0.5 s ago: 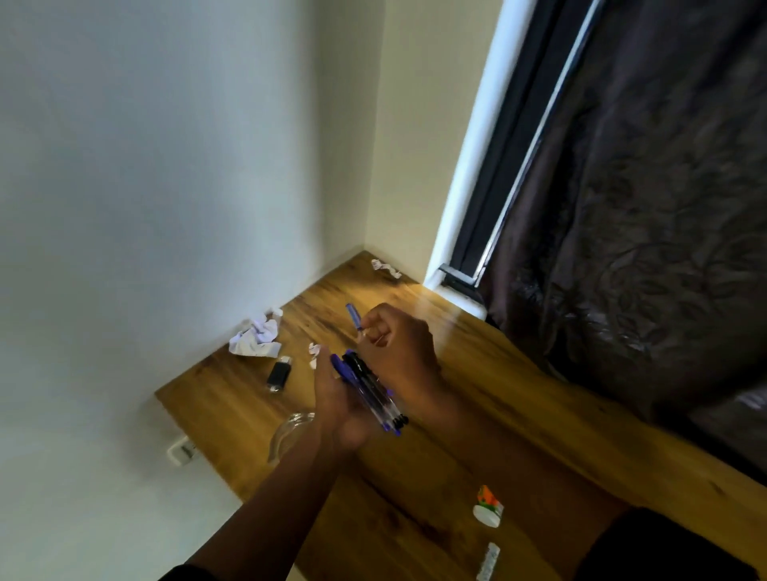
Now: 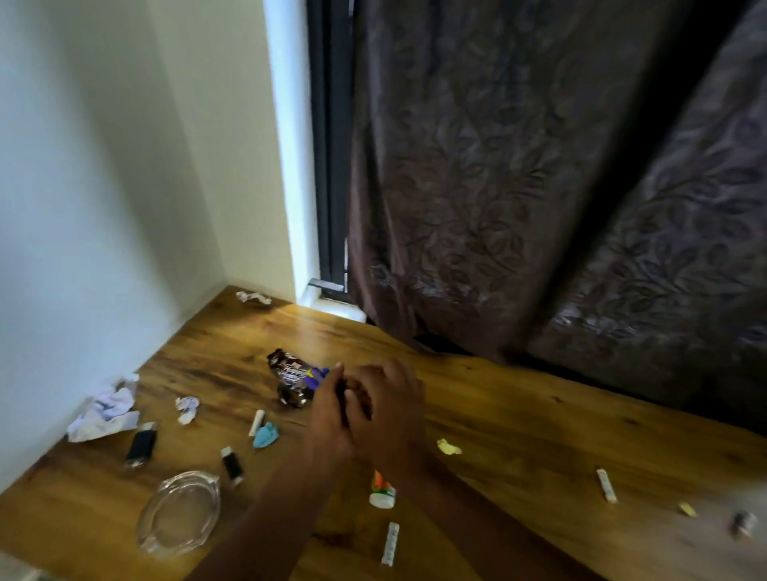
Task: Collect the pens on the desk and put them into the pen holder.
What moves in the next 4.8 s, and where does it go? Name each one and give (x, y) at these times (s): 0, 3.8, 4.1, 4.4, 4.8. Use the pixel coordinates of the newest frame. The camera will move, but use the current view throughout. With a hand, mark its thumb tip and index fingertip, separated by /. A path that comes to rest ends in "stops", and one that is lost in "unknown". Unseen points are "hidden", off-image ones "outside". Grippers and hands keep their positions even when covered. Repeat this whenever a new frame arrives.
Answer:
bunch of blue and black pens: (328, 383) outside outside outside outside
left hand: (346, 366)/(365, 376) outside outside outside outside
right hand: (351, 390)/(349, 378) outside outside outside outside

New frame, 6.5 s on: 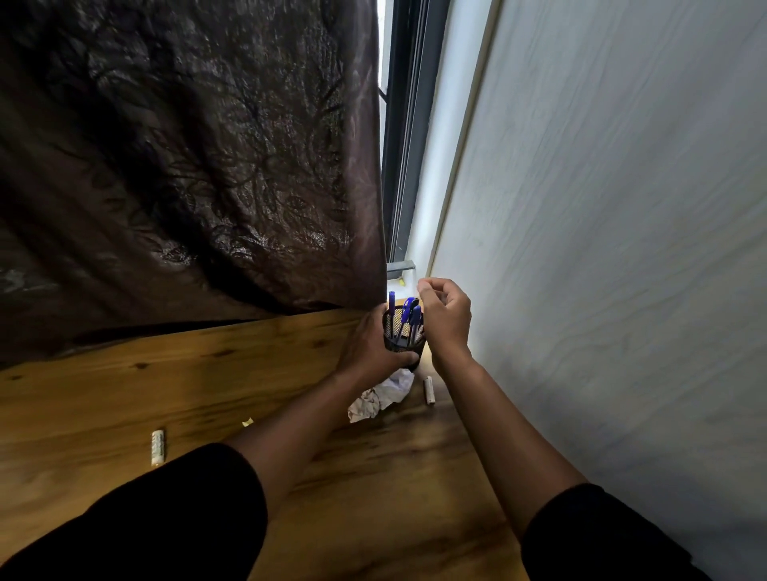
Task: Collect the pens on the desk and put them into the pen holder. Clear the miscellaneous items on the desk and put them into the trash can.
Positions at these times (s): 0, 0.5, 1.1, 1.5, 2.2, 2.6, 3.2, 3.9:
white battery: (429, 389) (429, 389) hidden hidden hidden (325, 432) (169, 471) (118, 490)
left hand: (420, 361)/(390, 310) (361, 385)/(332, 328) (321, 516)/(318, 437) (330, 533)/(330, 453) (330, 532)/(328, 455) (273, 429)/(298, 437) (162, 450)/(185, 459) (90, 467)/(126, 469)
right hand: (424, 279)/(419, 285) (380, 274)/(379, 269) (388, 394)/(385, 379) (425, 419)/(415, 384) (428, 421)/(419, 413) (315, 451)/(307, 432) (288, 433)/(289, 404) (78, 530)/(56, 465)

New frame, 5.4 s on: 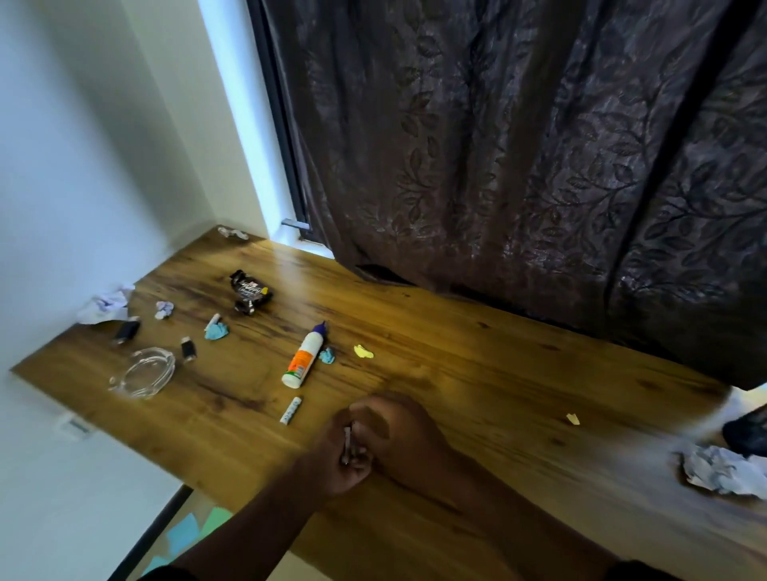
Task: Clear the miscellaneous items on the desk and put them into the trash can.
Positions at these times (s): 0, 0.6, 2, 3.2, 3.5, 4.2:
white battery: (346, 444) (225, 430) (173, 356) (113, 350) (105, 367) hidden
white battery: hidden (231, 432) (182, 354) (121, 348) (112, 368) hidden
white battery: hidden (242, 416) (202, 345) (143, 341) (134, 359) hidden
white battery: (290, 410) (288, 404) (202, 344) (146, 339) (136, 359) hidden
white battery: (212, 321) (212, 321) (212, 321) (150, 320) hidden hidden
left hand: (360, 408)/(357, 413) (230, 392)/(245, 404) (173, 327)/(200, 326) (108, 321)/(142, 321) (101, 335)/(133, 335) (98, 332)/(142, 339)
right hand: (359, 424)/(355, 405) (271, 426)/(278, 421) (198, 337)/(197, 336) (146, 304)/(149, 302) (128, 344)/(129, 344) (129, 354)/(130, 348)

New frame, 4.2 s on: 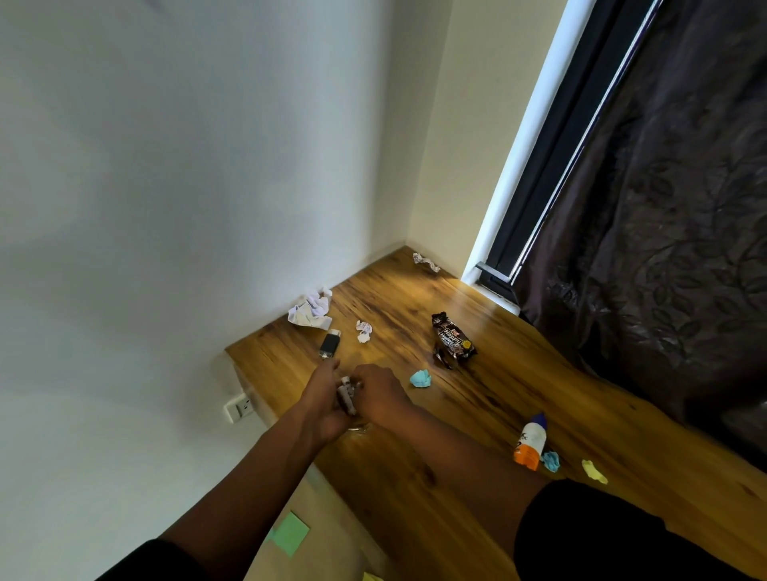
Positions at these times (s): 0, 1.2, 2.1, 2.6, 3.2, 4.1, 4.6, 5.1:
left hand: (342, 356)/(370, 374) (353, 398)/(350, 386) (343, 389)/(345, 384) (347, 396)/(341, 394) (341, 389)/(335, 379) (349, 447)/(328, 411) (352, 567)/(358, 579) (309, 498)/(323, 516)
right hand: (356, 386)/(350, 375) (364, 399)/(362, 390) (361, 400)/(356, 379) (361, 395)/(358, 385) (370, 390)/(365, 381) (373, 461)/(384, 419) outside outside

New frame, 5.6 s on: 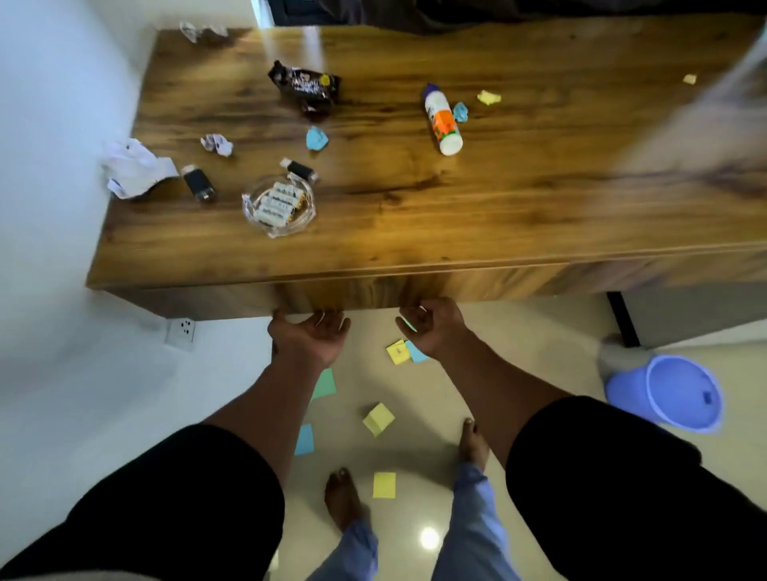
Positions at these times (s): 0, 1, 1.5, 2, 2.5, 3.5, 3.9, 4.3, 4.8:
wooden desk drawer: (342, 292) (348, 385) (357, 373) (357, 403) (362, 412) (368, 418) (369, 434) (370, 451) (353, 439)
left hand: (284, 307)/(328, 300) (330, 455)/(336, 457) (367, 437)/(354, 413) (371, 455)/(349, 447) (371, 489)/(356, 473) (370, 548)/(359, 566) outside outside (345, 485)/(343, 478)
right hand: (419, 309)/(413, 301) (398, 480)/(404, 478) (403, 442)/(406, 422) (408, 487)/(416, 459) (411, 506)/(432, 501) (417, 538)/(426, 539) outside/(431, 578) outside (380, 468)/(387, 467)

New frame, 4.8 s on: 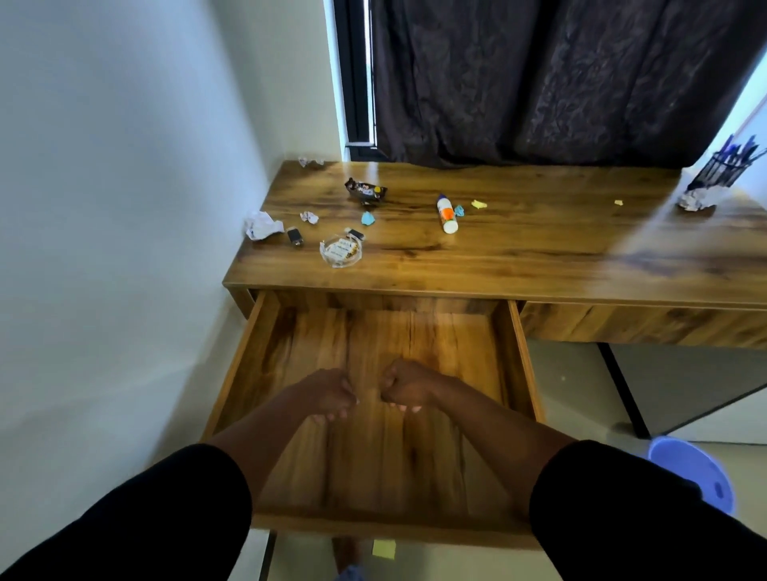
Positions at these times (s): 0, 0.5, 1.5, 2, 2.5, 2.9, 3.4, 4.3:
clear glass dish: (342, 250) (342, 250) (346, 256) (396, 342) (401, 368) stops
left hand: (357, 405)/(356, 408) (320, 280)/(305, 264) (337, 276)/(303, 268) (344, 284)/(310, 268) (344, 286)/(311, 266) (345, 286)/(310, 267) (347, 286)/(314, 269) (343, 286)/(309, 255)
right hand: (381, 395)/(386, 401) (346, 276)/(354, 257) (332, 272)/(358, 237) (381, 360)/(405, 322) (387, 385)/(408, 349) (382, 387)/(407, 349) (395, 268)/(405, 258) (430, 221)/(450, 217)

